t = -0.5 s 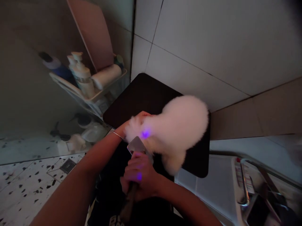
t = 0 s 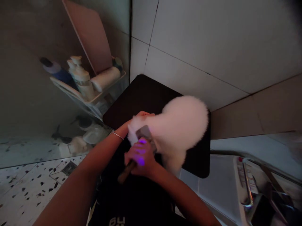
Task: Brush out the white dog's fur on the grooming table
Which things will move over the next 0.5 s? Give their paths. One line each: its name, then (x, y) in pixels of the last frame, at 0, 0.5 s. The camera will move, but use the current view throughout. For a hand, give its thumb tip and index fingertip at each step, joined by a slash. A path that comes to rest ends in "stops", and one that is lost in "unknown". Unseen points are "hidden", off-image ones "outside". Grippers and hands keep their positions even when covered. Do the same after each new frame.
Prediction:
slicker brush with wooden handle: (141, 147) (139, 154)
right hand: (125, 159)/(127, 160) (123, 171)/(127, 173)

